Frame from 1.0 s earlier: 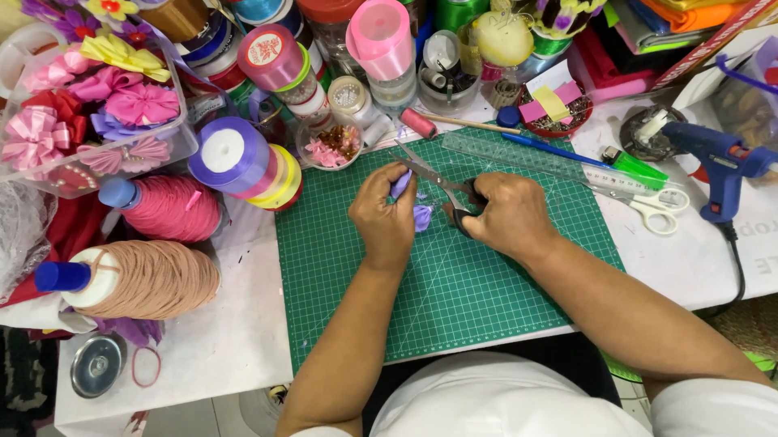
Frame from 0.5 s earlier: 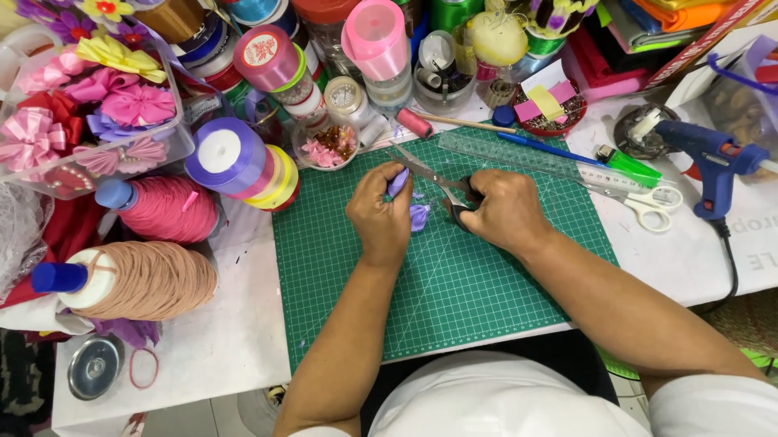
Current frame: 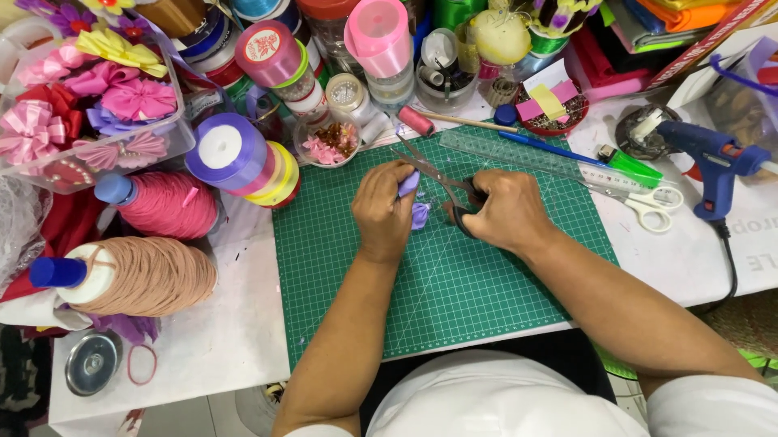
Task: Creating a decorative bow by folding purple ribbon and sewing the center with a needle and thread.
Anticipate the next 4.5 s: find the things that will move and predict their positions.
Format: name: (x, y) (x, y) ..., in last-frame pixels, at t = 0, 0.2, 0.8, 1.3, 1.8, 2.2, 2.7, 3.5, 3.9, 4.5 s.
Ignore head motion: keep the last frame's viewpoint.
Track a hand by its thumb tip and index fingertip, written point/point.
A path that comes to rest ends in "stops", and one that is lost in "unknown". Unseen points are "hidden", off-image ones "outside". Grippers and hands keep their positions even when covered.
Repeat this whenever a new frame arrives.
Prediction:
black-handled scissors: (442, 181) (443, 181) (468, 176) (453, 188) (452, 197) (451, 198) (456, 175) (451, 178) (448, 180) (446, 188)
left hand: (418, 172)/(413, 171) (415, 171)/(410, 169) (429, 174)/(430, 168) (435, 182)/(435, 173) (432, 197)/(432, 189) (423, 200)/(428, 193) (416, 168)/(414, 161) (417, 168)/(413, 166) stops
right hand: (444, 210)/(479, 205) (445, 209)/(480, 206) (461, 213)/(471, 202) (455, 224)/(471, 188) (453, 223)/(479, 204) (454, 219)/(481, 208) (455, 200)/(480, 185) (452, 198)/(481, 196) (447, 208)/(478, 199) (445, 211)/(477, 210)

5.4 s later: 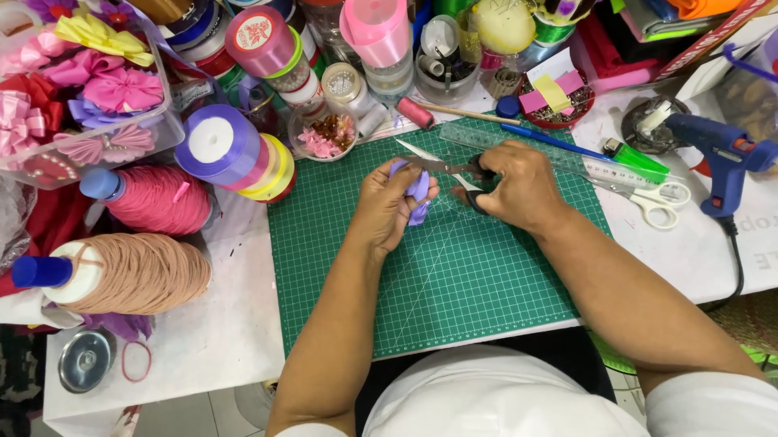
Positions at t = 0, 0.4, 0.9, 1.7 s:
black-handled scissors: (452, 169) (475, 155) (480, 196) (458, 185)
folded purple ribbon piece: (415, 182) (360, 183) (347, 195) hidden
folded purple ribbon piece: (417, 215) (417, 215) (416, 208) (391, 170)
left hand: (420, 169)/(421, 161) (378, 178)/(373, 172) (421, 230)/(415, 205) (403, 171)/(397, 152)
right hand: (454, 190)/(483, 180) (483, 185)/(492, 177) (487, 224)/(512, 221) (472, 215)/(498, 215)

